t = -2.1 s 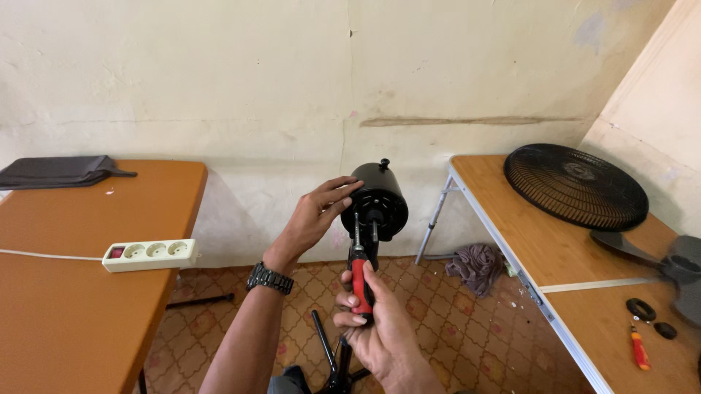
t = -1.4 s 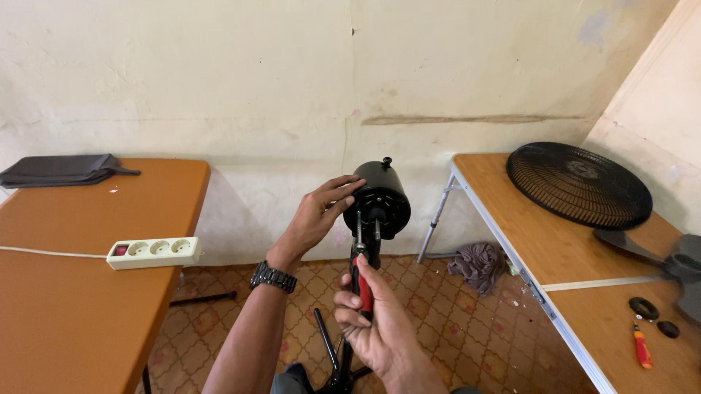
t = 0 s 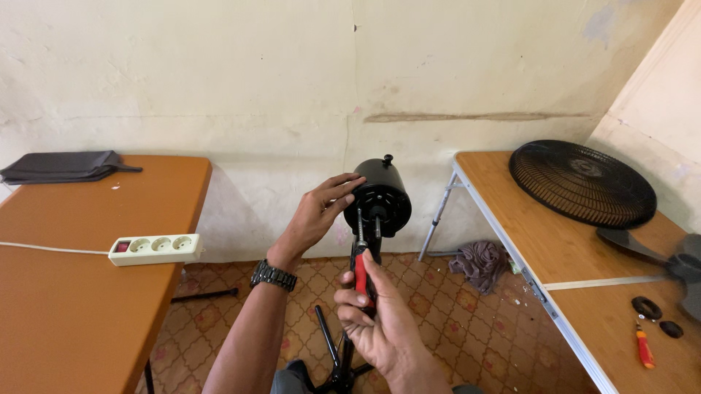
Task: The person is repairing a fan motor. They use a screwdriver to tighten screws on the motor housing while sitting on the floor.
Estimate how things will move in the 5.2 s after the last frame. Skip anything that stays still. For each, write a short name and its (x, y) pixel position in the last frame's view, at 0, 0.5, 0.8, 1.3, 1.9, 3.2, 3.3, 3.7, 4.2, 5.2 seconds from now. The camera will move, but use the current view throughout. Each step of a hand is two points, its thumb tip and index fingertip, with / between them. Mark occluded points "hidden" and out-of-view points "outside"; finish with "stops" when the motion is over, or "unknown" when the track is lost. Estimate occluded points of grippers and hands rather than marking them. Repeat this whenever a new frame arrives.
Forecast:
right hand: (374, 255)/(355, 276) (375, 258)/(352, 268) (370, 264)/(348, 267) (366, 255)/(351, 272) (374, 262)/(351, 270) (374, 261)/(347, 264) (377, 255)/(354, 274) stops

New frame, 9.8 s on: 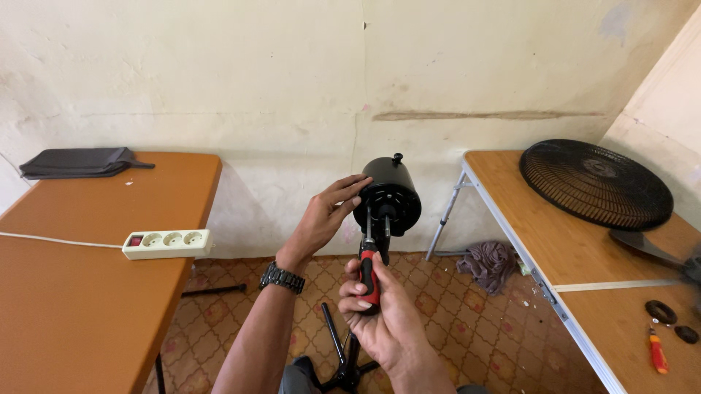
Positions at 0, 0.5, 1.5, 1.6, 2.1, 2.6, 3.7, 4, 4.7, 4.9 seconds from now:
red and black screwdriver: (369, 266) (369, 266) (369, 266) (366, 266) (372, 263) (374, 262) (368, 268) (370, 279) (400, 299) (421, 303)
left hand: (358, 200)/(371, 177) (359, 200)/(371, 178) (359, 200)/(370, 177) (359, 199)/(370, 178) (359, 200)/(371, 178) (359, 201)/(371, 179) (357, 202)/(368, 178) (355, 206)/(358, 173) (387, 266)/(390, 257) (412, 275)/(418, 269)
right hand: (380, 255)/(359, 264) (384, 251)/(360, 262) (382, 253)/(357, 261) (375, 254)/(358, 261) (383, 251)/(363, 261) (384, 251)/(367, 258) (377, 252)/(358, 263) (379, 266)/(356, 269) (399, 300)/(390, 284) (419, 306)/(410, 293)

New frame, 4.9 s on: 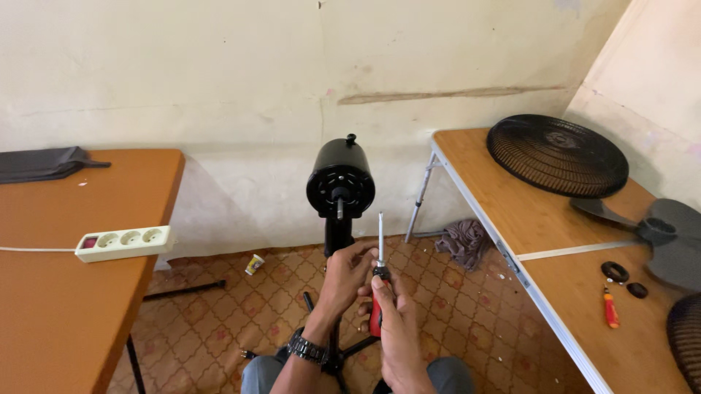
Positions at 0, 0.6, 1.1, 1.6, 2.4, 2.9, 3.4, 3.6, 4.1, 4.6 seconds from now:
red and black screwdriver: (380, 280) (456, 289) (530, 309) (598, 332) (666, 362) (656, 365) (659, 363) (659, 364) (658, 369) (571, 324)
small red and yellow screwdriver: (609, 306) (609, 306) (609, 306) (609, 306) (609, 306) (609, 306) (612, 323) (607, 324) (611, 315) (611, 315)
small metal screw: hidden hidden hidden hidden hidden hidden hidden hidden (589, 269) (537, 265)
left hand: (373, 255)/(379, 249) (445, 258)/(450, 250) (516, 276)/(519, 268) (574, 291)/(572, 283) (612, 292)/(598, 282) (610, 290)/(600, 284) (596, 286)/(592, 284) (590, 289)/(587, 288) (596, 276)/(592, 277) (531, 263)/(535, 266)
right hand: (377, 282)/(371, 271) (454, 290)/(449, 281) (526, 311)/(525, 300) (589, 334)/(591, 325) (651, 362)/(654, 357) (641, 364)/(650, 361) (644, 361)/(651, 360) (645, 360)/(653, 361) (642, 362)/(655, 367) (565, 322)/(579, 310)

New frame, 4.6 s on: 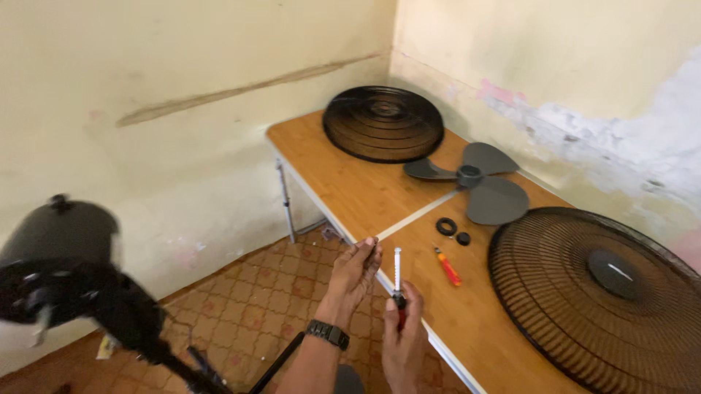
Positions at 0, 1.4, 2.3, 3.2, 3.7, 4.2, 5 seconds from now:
red and black screwdriver: (399, 298) (210, 357) outside outside (99, 381) (109, 370) (112, 379)
small metal screw: (375, 241) (178, 291) (133, 314) (95, 316) (74, 300) (83, 293) (83, 304)
left hand: (368, 242)/(373, 242) (169, 294)/(184, 290) (118, 318)/(139, 311) (82, 316)/(100, 319) (62, 316)/(77, 294) (59, 321)/(87, 297) (60, 333)/(97, 304)
right hand: (392, 299)/(404, 280) (203, 368)/(204, 322) outside/(154, 348) (94, 370)/(89, 315) (89, 340)/(85, 297) (96, 330)/(96, 291) (93, 340)/(95, 302)

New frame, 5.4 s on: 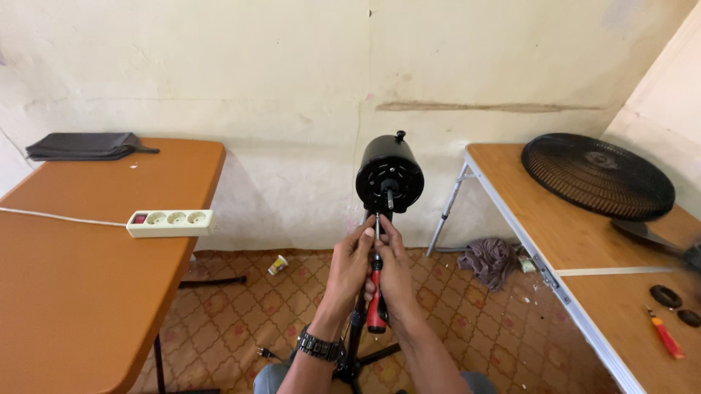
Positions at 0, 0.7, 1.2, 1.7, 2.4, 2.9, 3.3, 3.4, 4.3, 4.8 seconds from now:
red and black screwdriver: (377, 276) (377, 272) (378, 261) (380, 254) (379, 249) (381, 250) (381, 250) (381, 251) (385, 271) (407, 260)
small metal screw: (378, 216) (377, 213) (378, 206) hidden hidden hidden hidden hidden hidden (404, 199)
left hand: (369, 229)/(376, 217) (369, 231)/(375, 217) (370, 220)/(377, 210) (366, 211)/(381, 217) (361, 202)/(374, 204) (362, 197)/(369, 203) (364, 198)/(371, 203) (364, 197)/(372, 204) (369, 214)/(378, 213) (386, 222)/(399, 203)
right hand: (381, 245)/(378, 218) (381, 243)/(376, 216) (382, 232)/(378, 208) (379, 220)/(374, 204) (382, 217)/(373, 205) (378, 218)/(369, 219) (381, 216)/(371, 219) (379, 217)/(372, 221) (385, 230)/(380, 236) (408, 223)/(397, 225)

